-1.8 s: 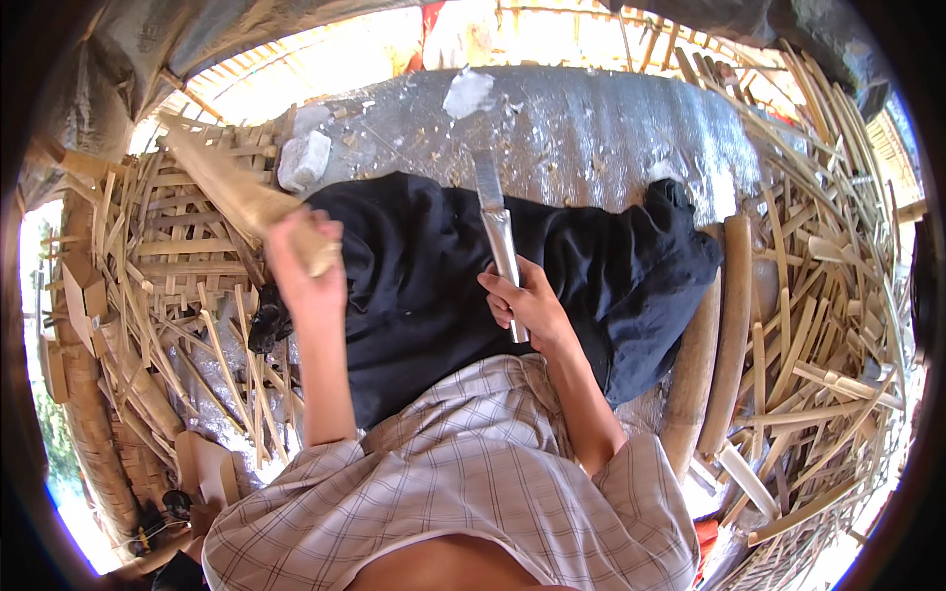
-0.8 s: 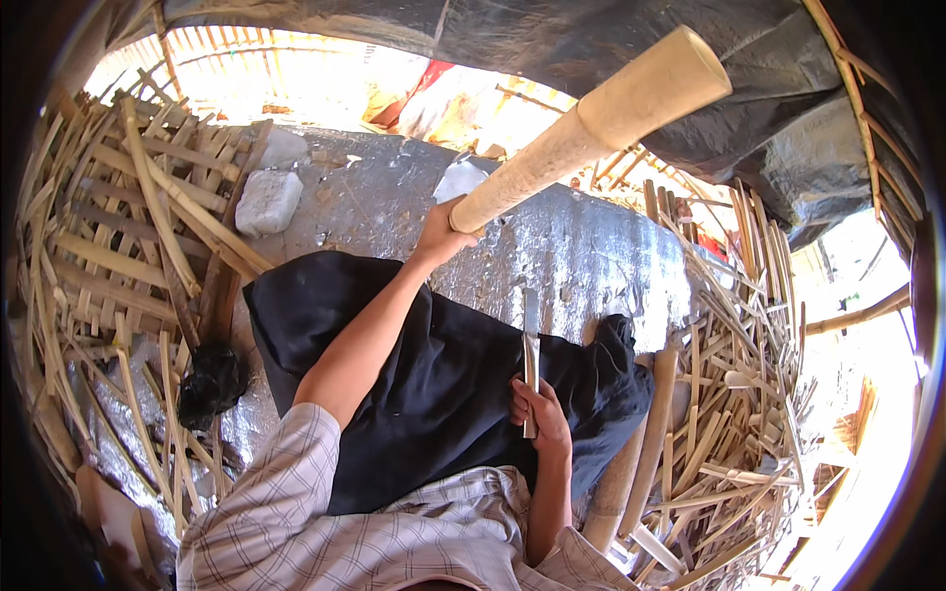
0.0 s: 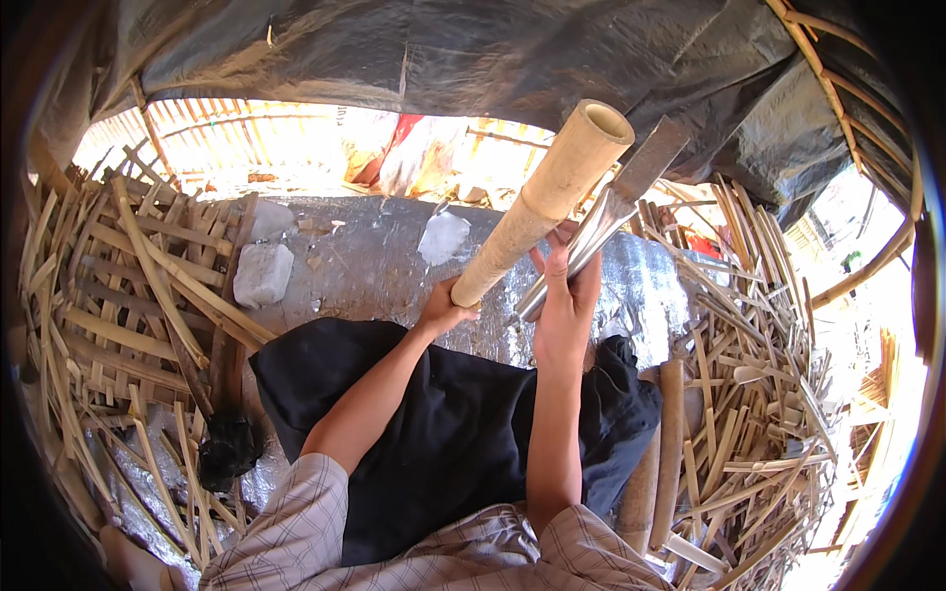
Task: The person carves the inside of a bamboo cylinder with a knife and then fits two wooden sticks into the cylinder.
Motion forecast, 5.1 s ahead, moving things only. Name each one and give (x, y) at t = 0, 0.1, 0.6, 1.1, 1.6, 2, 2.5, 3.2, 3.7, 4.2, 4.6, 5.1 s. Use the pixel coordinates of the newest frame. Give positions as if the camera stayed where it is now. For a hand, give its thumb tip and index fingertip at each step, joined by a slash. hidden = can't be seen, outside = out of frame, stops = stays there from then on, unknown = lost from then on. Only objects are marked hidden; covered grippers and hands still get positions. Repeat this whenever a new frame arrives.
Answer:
metal-handled knife: (603, 217) (598, 226) (584, 248) (553, 251) (601, 281) (642, 306) (622, 303) (679, 347) (656, 316) (682, 310) (674, 306) (672, 305)
pale hollow bamboo cylinder: (540, 207) (544, 218) (525, 240) (535, 246) (615, 284) (612, 262) (586, 219) (596, 268) (573, 286) (548, 245) (554, 239) (541, 218)
left hand: (476, 314)/(479, 290) (482, 318)/(484, 295) (467, 323)/(465, 284) (578, 259)/(550, 159) (641, 262)/(631, 223) (641, 215)/(635, 189) (643, 166)/(634, 156) (646, 288)/(630, 214) (606, 315)/(587, 244) (609, 272)/(576, 196) (606, 267)/(576, 187) (588, 242)/(557, 171)
right hand: (561, 246)/(566, 223) (555, 255)/(564, 231) (538, 266)/(561, 244) (513, 275)/(535, 272) (580, 292)/(594, 296) (618, 304)/(617, 312) (607, 312)/(606, 306) (697, 358)/(642, 366) (624, 390)/(634, 337) (650, 353)/(660, 313) (652, 346)/(664, 317) (656, 339)/(659, 315)

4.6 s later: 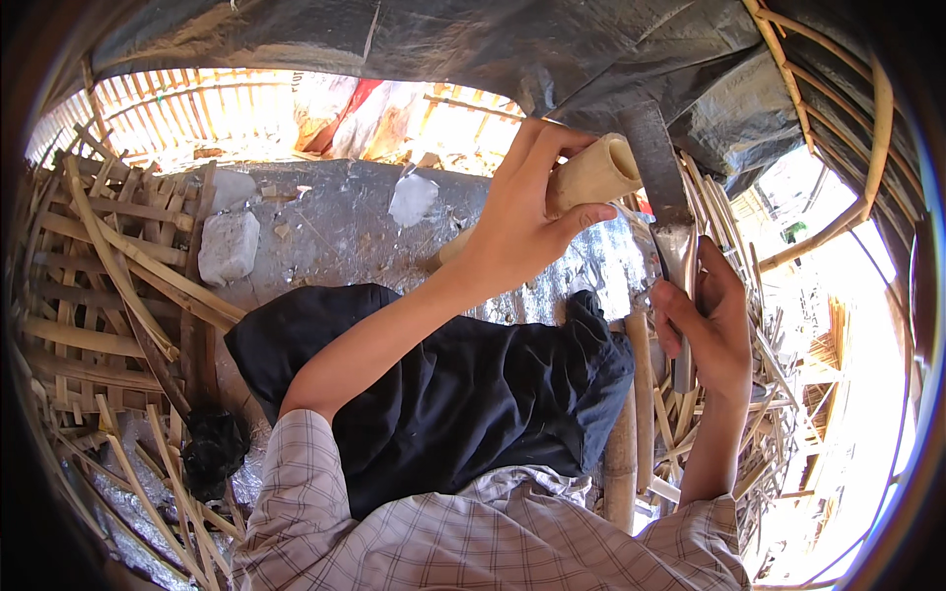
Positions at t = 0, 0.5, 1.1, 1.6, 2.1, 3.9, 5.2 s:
metal-handled knife: (674, 248) (673, 247) (679, 240) (680, 240) (672, 243) (648, 238) (392, 260)
pale hollow bamboo cylinder: (569, 189) (555, 170) (550, 156) (553, 159) (548, 159) (539, 176) (459, 217)
left hand: (615, 214)/(591, 144) (599, 193)/(570, 130) (586, 183)/(566, 128) (588, 185)/(569, 133) (585, 182)/(564, 131) (577, 178)/(551, 139) (428, 419)/(376, 336)
right hand: (660, 282)/(665, 258) (664, 275)/(660, 256) (662, 268)/(663, 233) (662, 269)/(666, 227) (655, 269)/(657, 230) (625, 279)/(664, 235) (414, 345)/(430, 300)

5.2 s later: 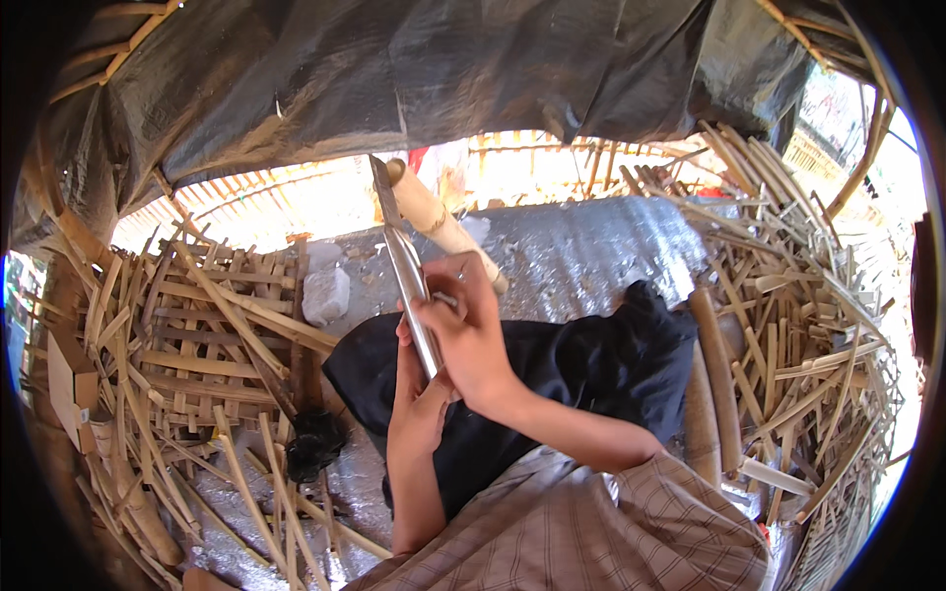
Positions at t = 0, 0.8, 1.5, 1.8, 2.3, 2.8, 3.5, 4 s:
metal-handled knife: (404, 259) (401, 313) (282, 308) (282, 311) (284, 231) (359, 142) (411, 124) (444, 157)
pale hollow bamboo cylinder: (439, 225) (472, 255) (397, 262) (404, 262) (418, 235) (475, 197) (492, 188) (508, 218)
brown bamboo mallet stick: (721, 381) (721, 381) (721, 381) (721, 381) (715, 377) (715, 374) (752, 146) (581, 153)
left hand: (446, 367)/(416, 320) (446, 406)/(441, 393) (322, 366)/(321, 356) (337, 381)/(333, 376) (308, 333)/(300, 329) (346, 225)/(335, 235) (372, 198)/(367, 197) (422, 226)/(414, 218)
right hand: (416, 302)/(426, 276) (712, 347)/(719, 337) (683, 416)/(715, 384) (683, 421)/(713, 389) (714, 441)/(733, 421) (713, 453)/(733, 430) (759, 279)/(760, 249) (654, 250)/(644, 202)

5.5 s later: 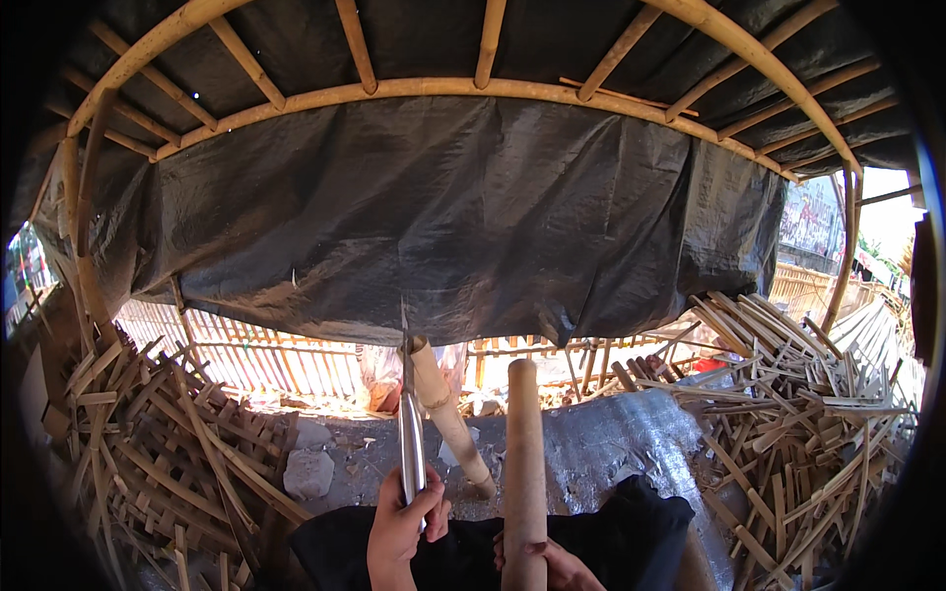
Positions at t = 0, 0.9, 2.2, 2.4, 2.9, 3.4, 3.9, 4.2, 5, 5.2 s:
metal-handled knife: (409, 414) (519, 449) (509, 454) (519, 448) (518, 466) (483, 457) (423, 435) (364, 442) (462, 449) (476, 433)
pale hollow bamboo cylinder: (451, 421) (491, 434) (475, 450) (469, 452) (475, 476) (450, 459) (407, 417) (440, 441) (494, 421) (511, 415)
brown bamboo mallet stick: (525, 473) (555, 382) (579, 368) (608, 322) (659, 371) (627, 383) (501, 400) (410, 458) (441, 441) (483, 445)
left hand: (439, 485)/(433, 481) (529, 509)/(523, 501) (518, 506)/(521, 508) (538, 518)/(535, 519) (534, 518)/(533, 521) (516, 507)/(486, 527) (473, 494)/(460, 506) (403, 494)/(394, 505) (503, 509)/(486, 515) (505, 506)/(491, 513)
right hand: (527, 552)/(499, 543) (702, 479)/(707, 414) (720, 460)/(727, 409) (802, 382)/(797, 319) (749, 464)/(750, 402) (699, 508)/(716, 441) (536, 558)/(548, 515) (484, 552)/(497, 525) (491, 553)/(507, 528) (499, 544)/(510, 522)

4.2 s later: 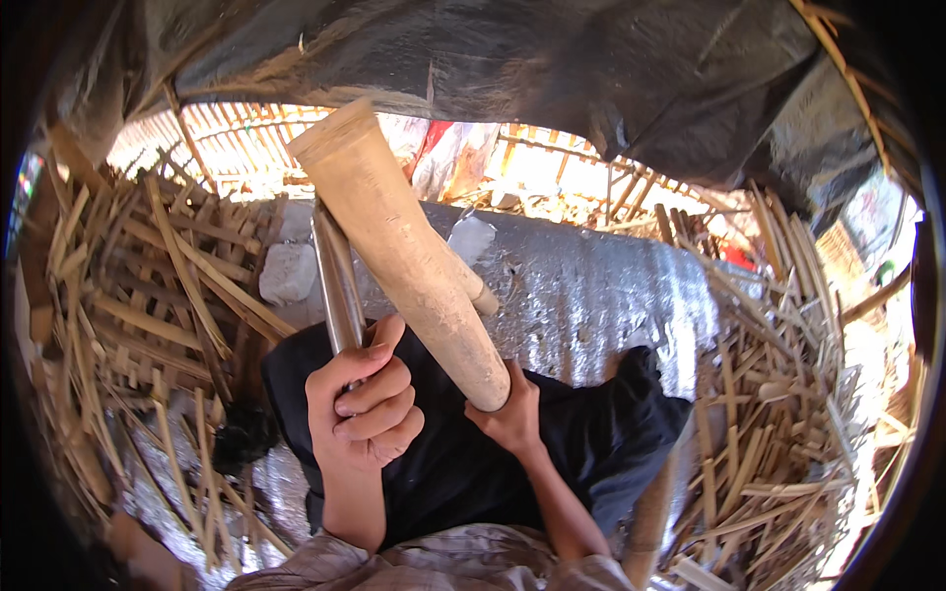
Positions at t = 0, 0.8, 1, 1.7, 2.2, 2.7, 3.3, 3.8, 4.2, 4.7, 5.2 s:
metal-handled knife: (331, 259) (485, 297) (513, 273) (489, 309) (389, 311) (351, 314) (411, 323) (430, 334) (407, 327) (378, 323) (377, 326)
pale hollow bamboo cylinder: (451, 266) (541, 253) (567, 249) (540, 275) (451, 278) (428, 285) (469, 286) (475, 293) (454, 291) (435, 293) (432, 294)
brown bamboo mallet stick: (409, 259) (459, 246) (509, 259) (525, 319) stops
left hand: (381, 348)/(365, 362) (519, 399)/(494, 399) (524, 395)/(501, 398) (513, 416)/(493, 421) (459, 396)/(442, 402) (421, 378)/(406, 387) (490, 417)/(471, 421) (508, 435)/(484, 439) (490, 426)/(466, 429) (464, 415)/(442, 420) (466, 416)/(444, 421)
right hand: (472, 399)/(495, 367) (480, 402)/(504, 372) (491, 392)/(509, 362) (495, 363)/(491, 361) (501, 366)/(499, 366) stops

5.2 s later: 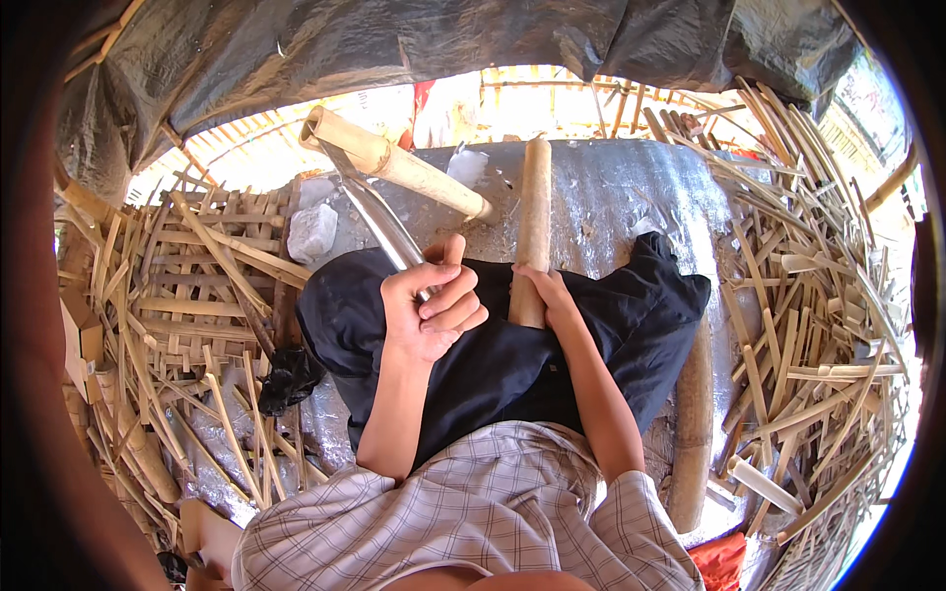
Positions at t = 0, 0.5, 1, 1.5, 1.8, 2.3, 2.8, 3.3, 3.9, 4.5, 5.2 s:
metal-handled knife: (365, 199) (386, 200) (412, 203) (473, 209) (495, 214) (504, 215) (487, 211) (464, 200) (440, 218) (487, 242) (428, 198)
pale hollow bamboo cylinder: (402, 167) (415, 169) (433, 165) (482, 159) (501, 157) (511, 157) (492, 152) (474, 150) (466, 159) (513, 196) (463, 163)
left hand: (451, 267)/(435, 278) (471, 276)/(453, 286) (492, 286)/(469, 297) (530, 310)/(508, 317) (537, 314)/(513, 320) (542, 316)/(515, 323) (530, 311)/(505, 316) (517, 303)/(490, 309) (455, 318)/(430, 316) (459, 320)/(459, 295) (436, 276)/(431, 271)

